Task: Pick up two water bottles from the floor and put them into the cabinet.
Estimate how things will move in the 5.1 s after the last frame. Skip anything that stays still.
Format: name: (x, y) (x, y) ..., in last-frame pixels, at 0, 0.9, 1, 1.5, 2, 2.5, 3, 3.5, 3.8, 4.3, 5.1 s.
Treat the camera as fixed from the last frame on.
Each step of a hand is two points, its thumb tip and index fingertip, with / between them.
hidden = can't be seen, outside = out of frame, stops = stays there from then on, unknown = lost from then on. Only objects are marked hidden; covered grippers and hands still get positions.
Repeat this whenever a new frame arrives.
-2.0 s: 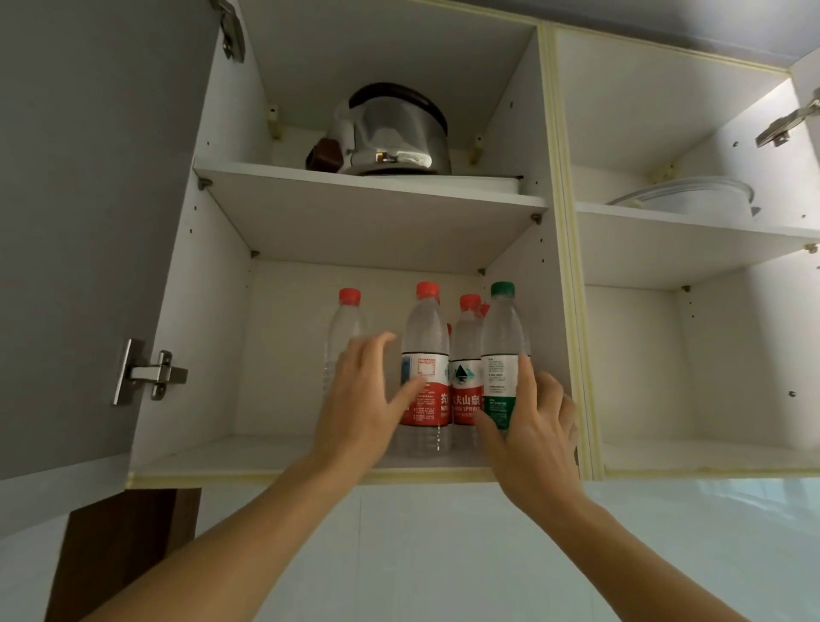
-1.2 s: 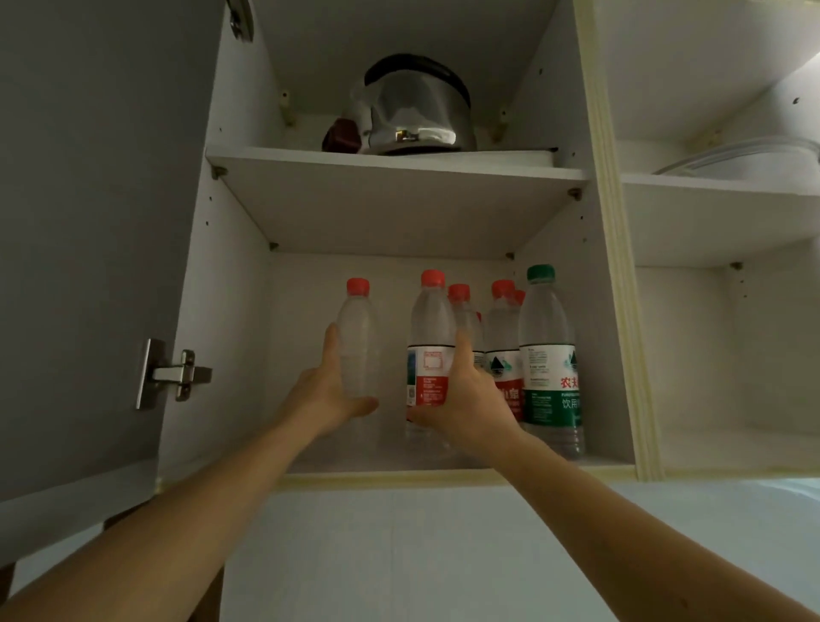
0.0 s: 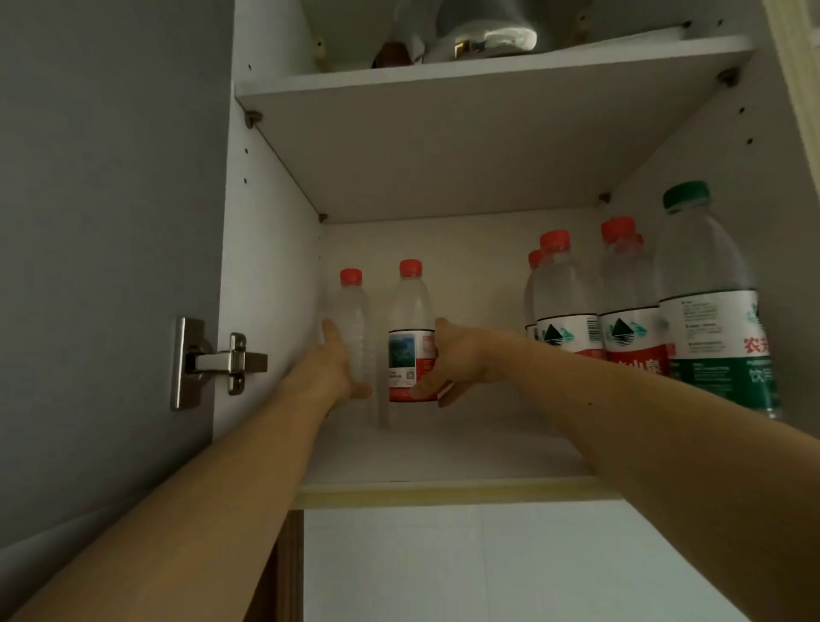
red-capped water bottle with red picture label: (411, 344) (401, 350) (401, 350) (392, 352) (384, 352) (391, 345) stops
green-capped water bottle: (715, 321) (715, 321) (715, 321) (715, 321) (715, 321) (715, 321) (715, 321) (685, 314) (678, 312) (673, 316) (532, 331)
red-capped water bottle with red label: (565, 327) (565, 327) (565, 327) (565, 327) (565, 327) (565, 327) (574, 333) (564, 332) (572, 330) (518, 330) (453, 337)
left hand: (371, 391)/(333, 324) (371, 391)/(359, 290) (374, 391)/(362, 288) (346, 392)/(353, 300) (355, 372)/(341, 298) (423, 314)/(390, 291) (634, 341)/(563, 263) (610, 394)/(536, 307) (632, 399)/(569, 341) (568, 416)/(513, 359) (488, 417)/(455, 359)
right hand: (419, 398)/(420, 349) (407, 386)/(412, 305) (407, 379)/(412, 289) (395, 384)/(391, 289) (381, 386)/(386, 293) (461, 356)/(442, 313) (673, 352)/(678, 244) (645, 370)/(734, 225) (641, 377)/(737, 259) (653, 384)/(717, 296) (520, 398)/(534, 345)

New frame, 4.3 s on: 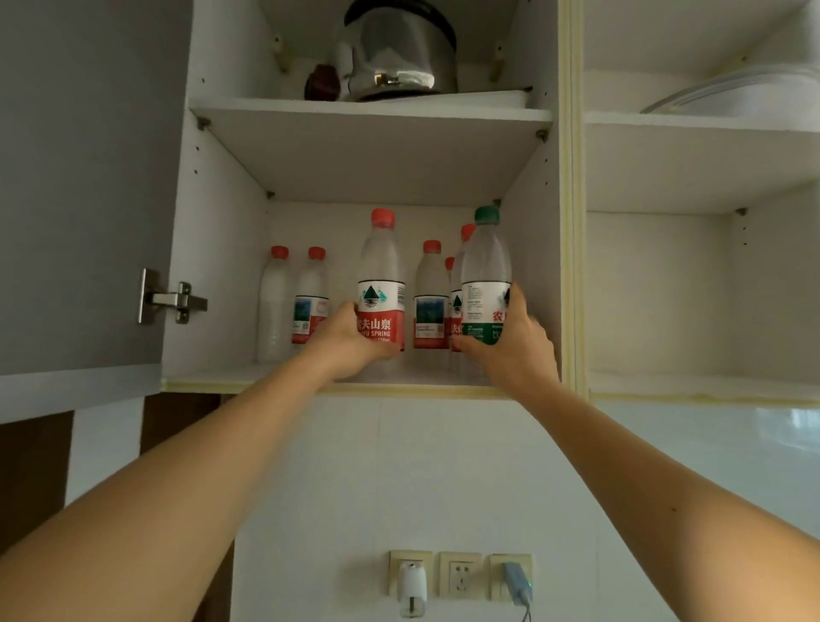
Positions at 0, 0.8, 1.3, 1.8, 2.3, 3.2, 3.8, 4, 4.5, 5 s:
green-capped water bottle: (486, 295) (402, 298) (382, 303) (376, 303) stops
red-capped water bottle with red label: (381, 295) (345, 297) stops
red-capped water bottle with red picture label: (432, 305) (432, 305) (432, 305) (432, 305) (432, 305) (432, 305) (432, 305) (432, 305) (428, 307) (410, 307)
red-capped water bottle with red label: (460, 301) (460, 301) (460, 301) (460, 301) (460, 301) (460, 301) (460, 301) (460, 301) (467, 302) (482, 300)
left hand: (402, 352)/(380, 315) (359, 353)/(349, 313) (344, 349)/(316, 269) (340, 344)/(350, 251) (333, 339)/(348, 263) (346, 332)/(343, 266) (353, 299)/(336, 252) (394, 281)/(373, 239) (448, 301)/(421, 264) (426, 311)/(414, 241)
right hand: (455, 336)/(510, 284) (379, 341)/(402, 308) (364, 344)/(378, 328) (363, 345)/(376, 330) (368, 347)/(387, 308) (373, 346)/(373, 271) (405, 291)/(399, 251) (446, 289)/(460, 241) (454, 318)/(485, 287) (468, 318)/(510, 277)

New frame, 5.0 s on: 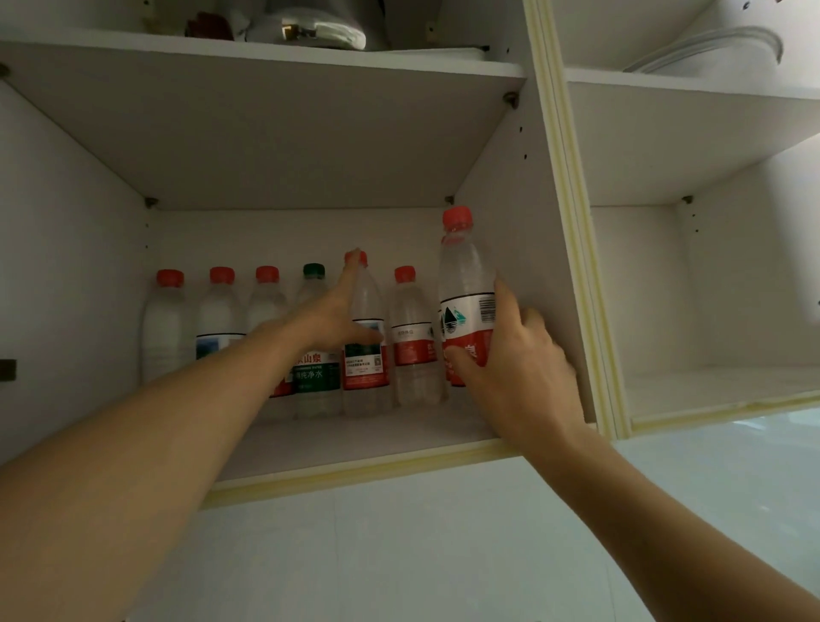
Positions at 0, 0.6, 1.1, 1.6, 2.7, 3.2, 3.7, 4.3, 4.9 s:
red-capped water bottle with red label: (468, 314) (470, 314) (469, 315) (443, 313) (231, 337) (224, 336) (221, 335) (217, 333) (225, 367)
red-capped water bottle with red label: (474, 308) (474, 308) (474, 308) (474, 308) (456, 327) (442, 329) (440, 330) (439, 328) (446, 337)
left hand: (383, 339)/(357, 251) (360, 373)/(361, 282) (376, 334)/(363, 275) (478, 288)/(423, 246) (270, 407)/(216, 298) (305, 388)/(211, 298) (302, 382)/(208, 299) (299, 372)/(211, 301) (303, 300)/(262, 272)
right hand: (448, 342)/(496, 280) (449, 341)/(498, 278) (451, 342)/(495, 296) (443, 346)/(470, 291) (476, 377)/(436, 292) (457, 381)/(421, 291) (430, 374)/(396, 304) (412, 377)/(401, 309) (452, 381)/(443, 335)

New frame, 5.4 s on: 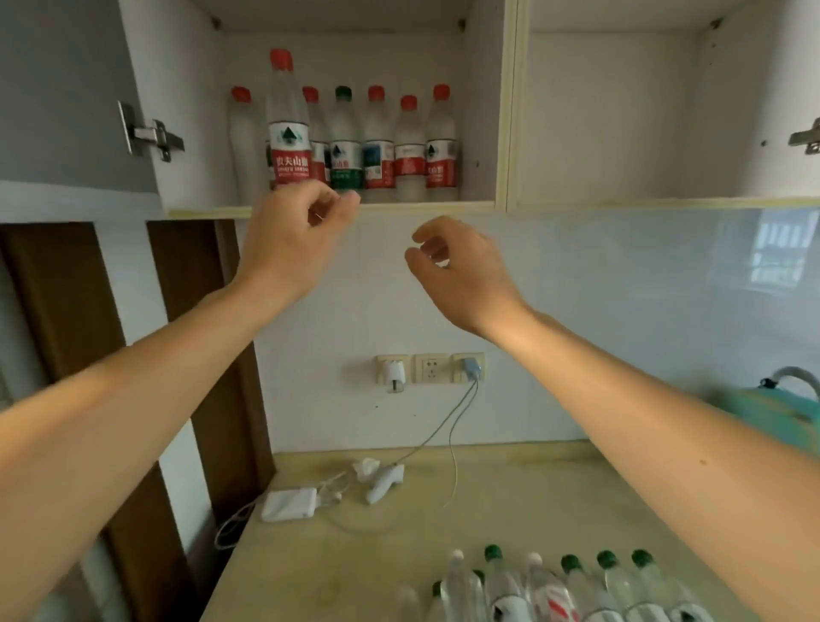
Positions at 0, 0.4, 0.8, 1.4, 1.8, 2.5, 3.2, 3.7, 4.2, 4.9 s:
left hand: (356, 192)/(348, 215) (350, 443)/(361, 481) outside outside outside outside outside outside outside outside
right hand: (411, 249)/(413, 239) (424, 487)/(422, 480) outside outside outside outside outside outside outside outside

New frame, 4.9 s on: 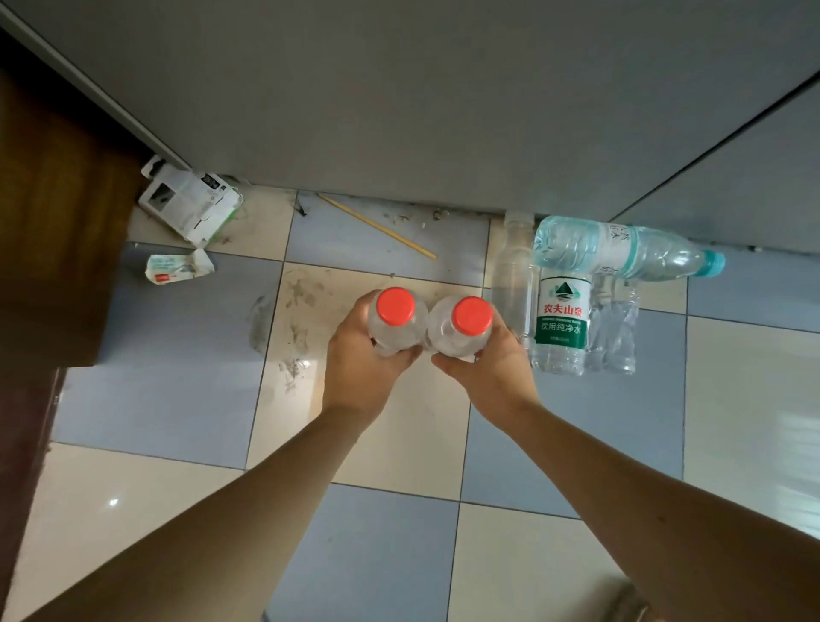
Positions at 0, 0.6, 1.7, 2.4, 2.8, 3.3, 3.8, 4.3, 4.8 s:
red-capped water bottle with red logo label: (396, 323) (360, 240) hidden hidden hidden hidden hidden hidden hidden
red-capped water bottle with red picture label: (459, 327) (575, 235) hidden hidden hidden hidden hidden hidden hidden
left hand: (431, 343)/(404, 298) (439, 304)/(358, 214) unknown
right hand: (432, 357)/(458, 302) (498, 365)/(563, 242) unknown

